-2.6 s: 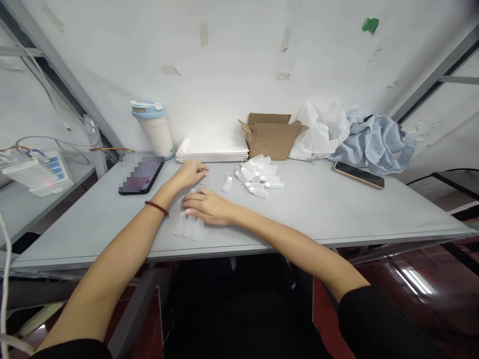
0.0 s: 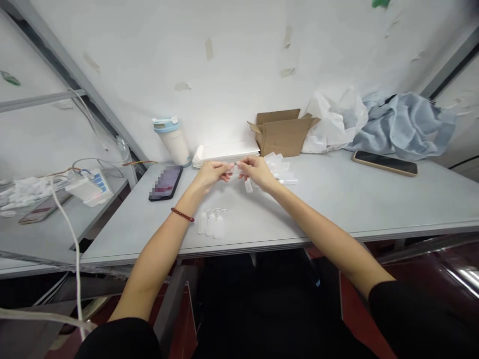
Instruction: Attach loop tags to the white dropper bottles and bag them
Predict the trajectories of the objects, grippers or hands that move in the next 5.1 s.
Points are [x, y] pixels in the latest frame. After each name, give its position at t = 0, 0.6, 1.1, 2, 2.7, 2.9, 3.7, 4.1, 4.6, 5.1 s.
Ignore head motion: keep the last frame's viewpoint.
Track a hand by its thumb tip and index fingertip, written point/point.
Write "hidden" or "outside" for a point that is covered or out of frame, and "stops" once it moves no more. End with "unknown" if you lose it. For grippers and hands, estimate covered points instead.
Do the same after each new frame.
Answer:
small translucent dropper bottle: [237, 171] [234, 170] [232, 171] [232, 170] [230, 177] [230, 178] [230, 174] stops
left hand: [238, 166]/[230, 173] [234, 163]/[229, 168] [236, 165]/[229, 170] [235, 166]/[230, 172] [235, 176]/[228, 179] [234, 177]/[228, 179] [233, 176]/[228, 177] [233, 177]/[228, 179] [236, 171]/[229, 177] [237, 171]/[226, 181]
right hand: [231, 163]/[238, 168] [232, 168]/[231, 168] [232, 169]/[229, 169] [231, 169]/[231, 170] [229, 178]/[228, 175] [228, 179]/[227, 177] [226, 173]/[227, 174] [225, 173]/[228, 173] [230, 171]/[233, 168] [231, 172]/[233, 168]

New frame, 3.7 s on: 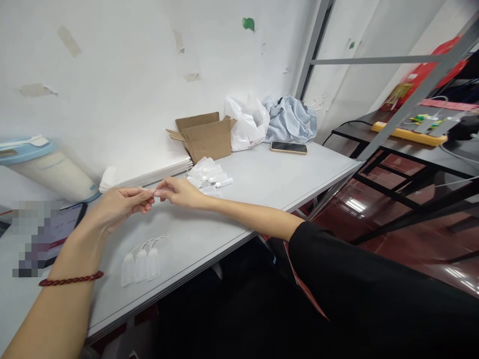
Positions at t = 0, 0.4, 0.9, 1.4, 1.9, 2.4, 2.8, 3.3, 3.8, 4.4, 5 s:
left hand: [160, 195]/[157, 197] [160, 197]/[156, 200] [160, 190]/[156, 197] [163, 189]/[154, 203] [161, 189]/[160, 198] [163, 191]/[163, 199] [162, 188]/[162, 197] [164, 191]/[160, 195] [166, 195]/[166, 197] [165, 192]/[157, 208] [165, 193]/[159, 205]
right hand: [153, 194]/[155, 194] [151, 194]/[156, 192] [157, 190]/[160, 185] [159, 191]/[162, 185] [162, 190]/[164, 185] [162, 190]/[164, 185] [162, 188]/[164, 184] [164, 188]/[165, 187] stops

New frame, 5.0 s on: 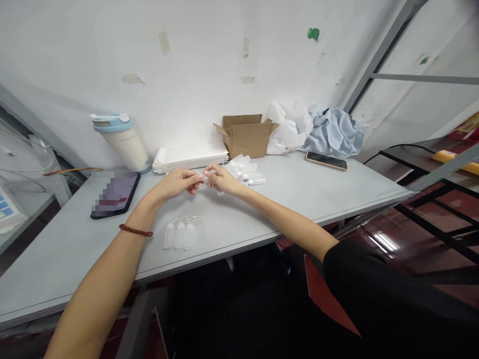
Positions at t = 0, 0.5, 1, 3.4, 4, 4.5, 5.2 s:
small translucent dropper bottle: [206, 178] [205, 168] hidden hidden hidden hidden hidden
small translucent dropper bottle: [189, 237] [189, 237] [189, 237] [190, 238] [203, 184] [204, 179] [204, 179]
left hand: [206, 179]/[199, 189] [196, 168]/[195, 175] [195, 172]/[193, 179] unknown

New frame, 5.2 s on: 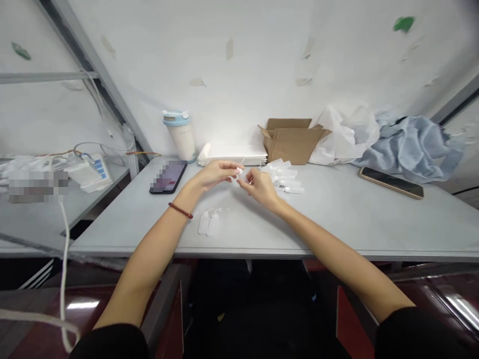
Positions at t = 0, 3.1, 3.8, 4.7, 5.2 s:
right hand: [239, 181]/[248, 183] [237, 180]/[239, 179] [240, 182]/[240, 183] [241, 179]/[238, 175] [244, 169]/[248, 184]

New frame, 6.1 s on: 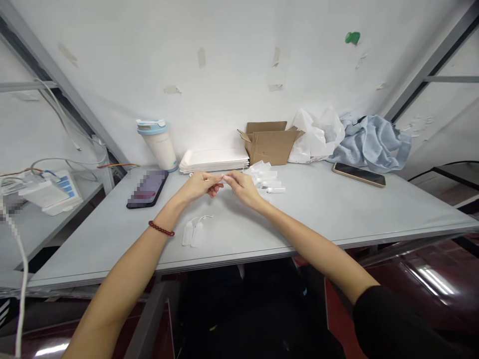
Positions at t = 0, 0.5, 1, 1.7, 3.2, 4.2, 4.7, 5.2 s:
small translucent dropper bottle: [226, 179] [225, 178] [229, 177] [235, 175] hidden hidden hidden hidden
small translucent dropper bottle: [197, 234] [197, 234] [197, 234] [197, 234] [196, 236] [218, 182] [218, 181] [219, 186]
left hand: [229, 175]/[219, 189] [227, 169]/[221, 186] [226, 175]/[222, 188] [212, 177]/[211, 183] [196, 184]/[200, 184] [211, 166]/[211, 170] [216, 172]/[213, 177] [219, 174]/[212, 182]
right hand: [224, 176]/[224, 181] [224, 174]/[225, 175] [225, 167]/[234, 180] [231, 174]/[231, 173] [199, 238]/[194, 238] [216, 191]/[216, 193] [218, 184]/[221, 185] [219, 183]/[225, 183]

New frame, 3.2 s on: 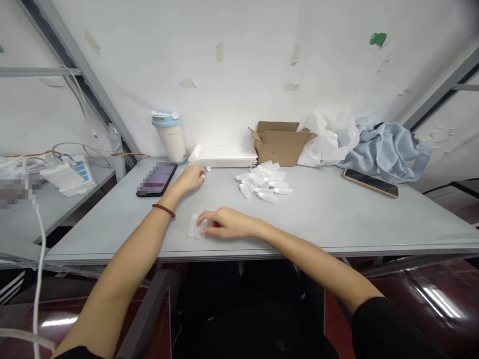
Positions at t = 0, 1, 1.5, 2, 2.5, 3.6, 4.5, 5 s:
small translucent dropper bottle: [201, 228] [226, 178] [226, 177] [226, 182] [228, 181] [234, 180] [234, 176] [236, 176]
left hand: [203, 179]/[207, 178] [220, 161]/[219, 165] [225, 167]/[221, 172] [227, 170]/[219, 177] [231, 173]/[218, 180] [233, 177]/[224, 185] [234, 167]/[225, 182] [234, 174]/[230, 179]
right hand: [203, 231]/[198, 231] [223, 186]/[223, 189] [226, 180]/[228, 181] [227, 179]/[232, 179] [228, 178]/[234, 177] [227, 175]/[235, 178] [232, 166]/[237, 180] [235, 164]/[240, 182]

